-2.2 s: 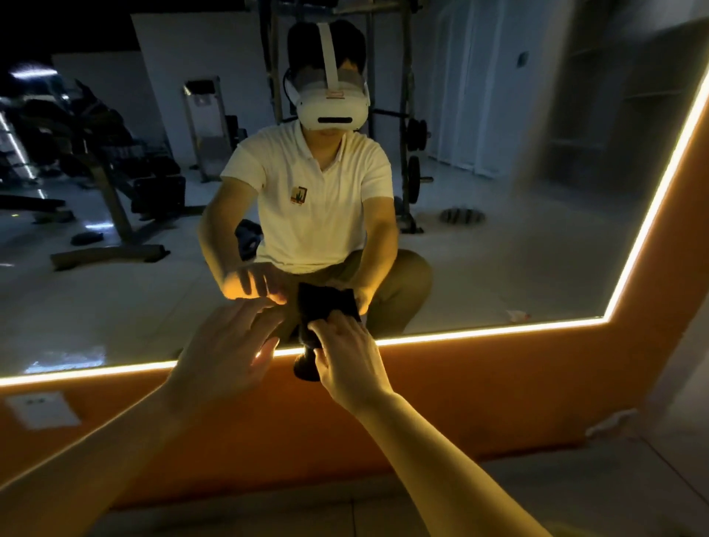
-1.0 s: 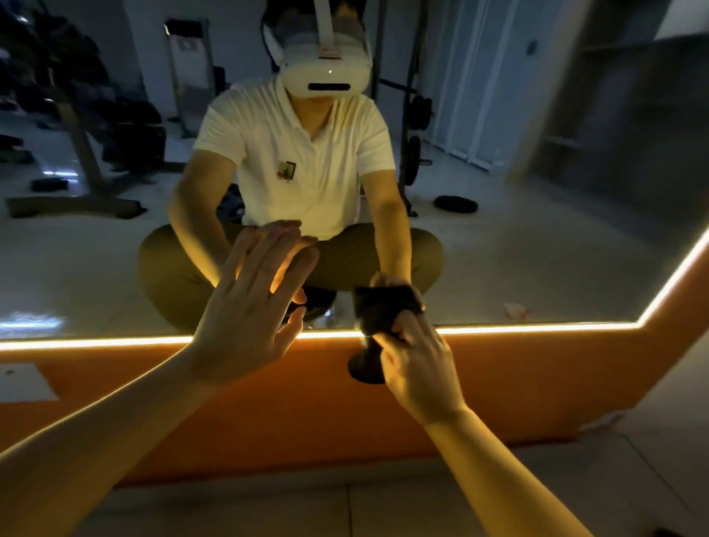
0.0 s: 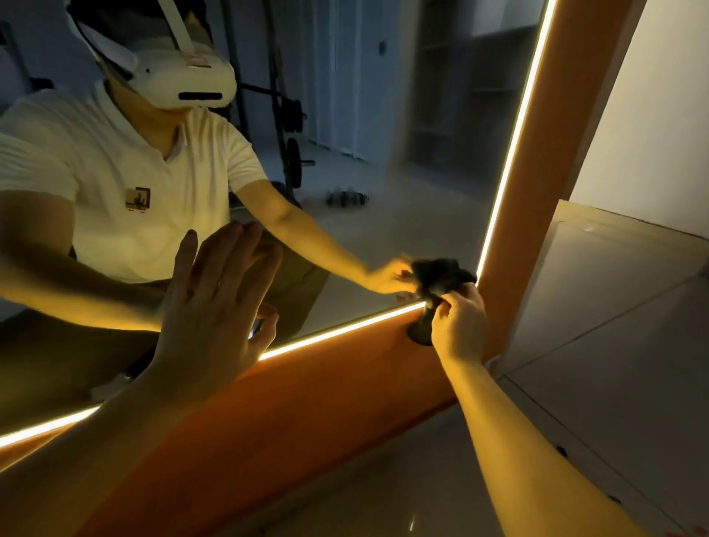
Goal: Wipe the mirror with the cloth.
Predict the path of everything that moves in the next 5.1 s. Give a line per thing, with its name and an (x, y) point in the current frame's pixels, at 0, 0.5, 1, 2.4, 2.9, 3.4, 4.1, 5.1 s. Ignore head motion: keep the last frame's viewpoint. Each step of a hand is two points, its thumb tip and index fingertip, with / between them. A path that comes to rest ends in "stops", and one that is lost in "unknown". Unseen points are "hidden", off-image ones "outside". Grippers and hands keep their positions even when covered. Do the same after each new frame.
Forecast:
black cloth: (441, 293) (443, 272) (397, 252) (479, 216) (294, 185) (485, 187) (245, 148) outside
left hand: (273, 306)/(264, 238) (273, 307)/(258, 242) (287, 281)/(265, 203) (288, 236)/(243, 136) (244, 200)/(230, 112) (276, 204)/(222, 75) (174, 128)/(153, 28) (281, 68)/outside
right hand: (449, 307)/(437, 302) (423, 273)/(437, 265) (381, 262)/(402, 239) (456, 215)/(486, 203) (277, 235)/(270, 176) (459, 202)/(496, 172) (254, 210)/(215, 146) outside

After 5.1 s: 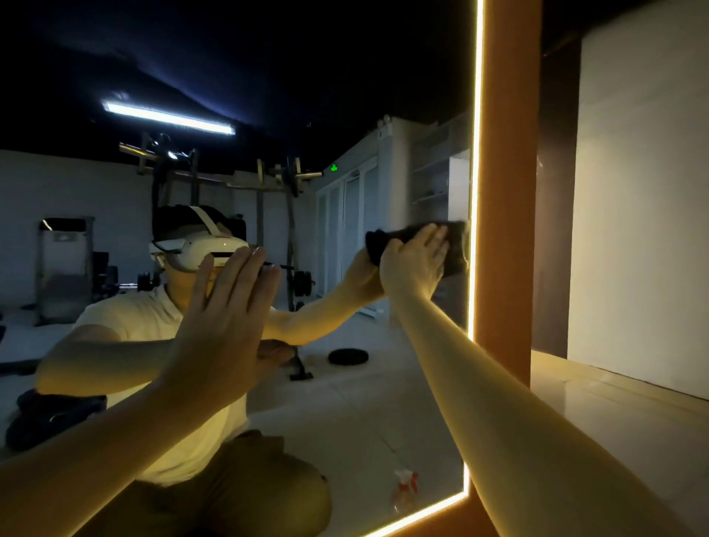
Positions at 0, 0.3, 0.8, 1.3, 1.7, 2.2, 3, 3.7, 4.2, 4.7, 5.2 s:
black cloth: (421, 246) (455, 283) (308, 282) (340, 208) (396, 190) (339, 172) (332, 180) (283, 174) outside outside outside
left hand: (290, 341)/(264, 270) (324, 295)/(279, 212) (290, 319)/(273, 238) (236, 294)/(220, 224) (233, 274)/(207, 202) (277, 243)/(246, 176) (233, 245)/(208, 169) (103, 282)/(70, 198) outside outside outside
right hand: (401, 241)/(436, 223) (431, 283)/(463, 266) (294, 334)/(285, 275) (311, 244)/(325, 183) (365, 207)/(391, 166) (320, 206)/(328, 152) (296, 200)/(322, 152) (242, 189)/(281, 145) outside outside outside

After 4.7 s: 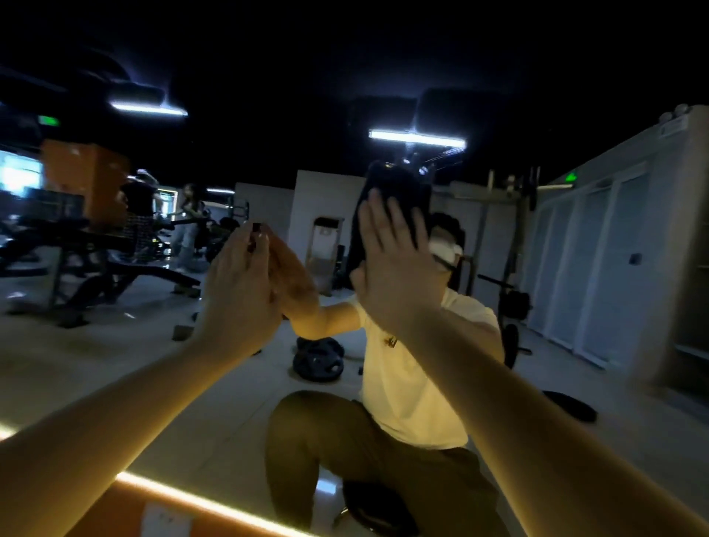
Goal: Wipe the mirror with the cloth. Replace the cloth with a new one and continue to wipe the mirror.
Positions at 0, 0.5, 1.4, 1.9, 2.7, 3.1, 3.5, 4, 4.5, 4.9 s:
black cloth: (393, 210) (362, 281) (660, 235) (536, 403) outside hidden hidden hidden hidden hidden
left hand: (279, 292)/(261, 238) (295, 335)/(266, 263) (458, 338)/(427, 264) (454, 397)/(437, 324) outside unknown
right hand: (359, 259)/(371, 202) (351, 328)/(342, 273) (601, 254)/(644, 202) (500, 428)/(515, 380) outside unknown

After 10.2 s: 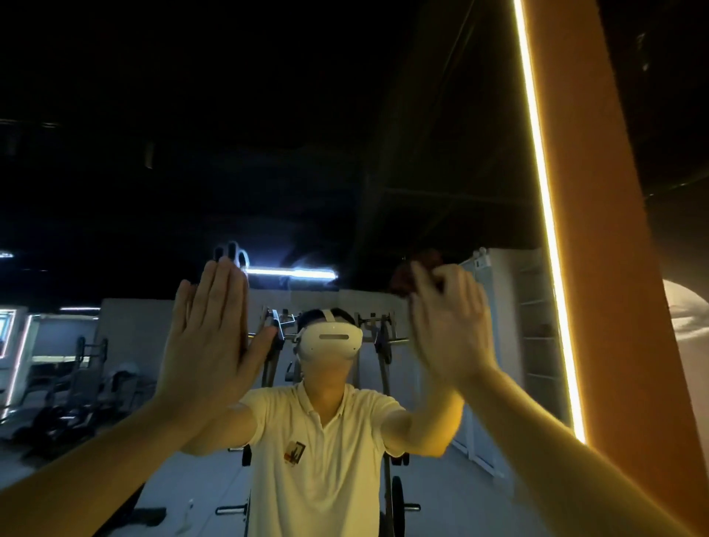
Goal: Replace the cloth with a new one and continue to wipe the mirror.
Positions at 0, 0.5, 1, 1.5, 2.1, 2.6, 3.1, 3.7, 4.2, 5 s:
dark reddish-brown cloth: (427, 277) (357, 298) (521, 353) (297, 405) (524, 423) (389, 489) (477, 534) outside outside outside
left hand: (269, 325)/(233, 268) (277, 376)/(246, 319) (276, 381)/(244, 320) (267, 395)/(242, 334) (271, 459)/(240, 393) (272, 459)/(244, 393) (270, 502)/(236, 431) outside/(233, 503) outside/(237, 504) outside/(231, 513)
right hand: (421, 299)/(426, 269) (337, 313)/(339, 298) (515, 350)/(526, 328) (279, 439)/(285, 394) (501, 441)/(526, 411) (391, 522)/(383, 480) outside/(477, 502) outside outside outside

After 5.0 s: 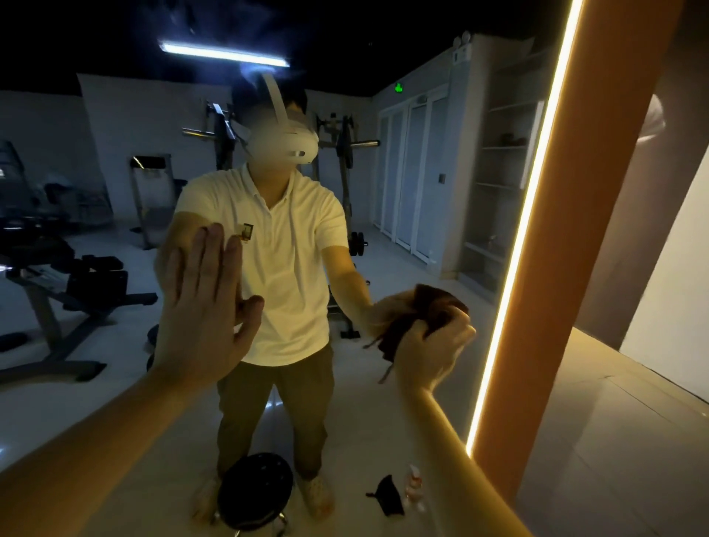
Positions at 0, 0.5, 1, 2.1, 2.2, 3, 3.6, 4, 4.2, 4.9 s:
dark reddish-brown cloth: (432, 316) (273, 216) (247, 16) outside outside outside outside outside outside outside
left hand: (258, 294)/(228, 236) (153, 160)/(114, 76) (98, 41)/outside (101, 45)/outside (99, 44)/outside outside outside outside outside outside
right hand: (426, 325)/(440, 310) (268, 242)/(257, 215) (227, 55)/outside outside outside outside outside (65, 50)/outside outside outside

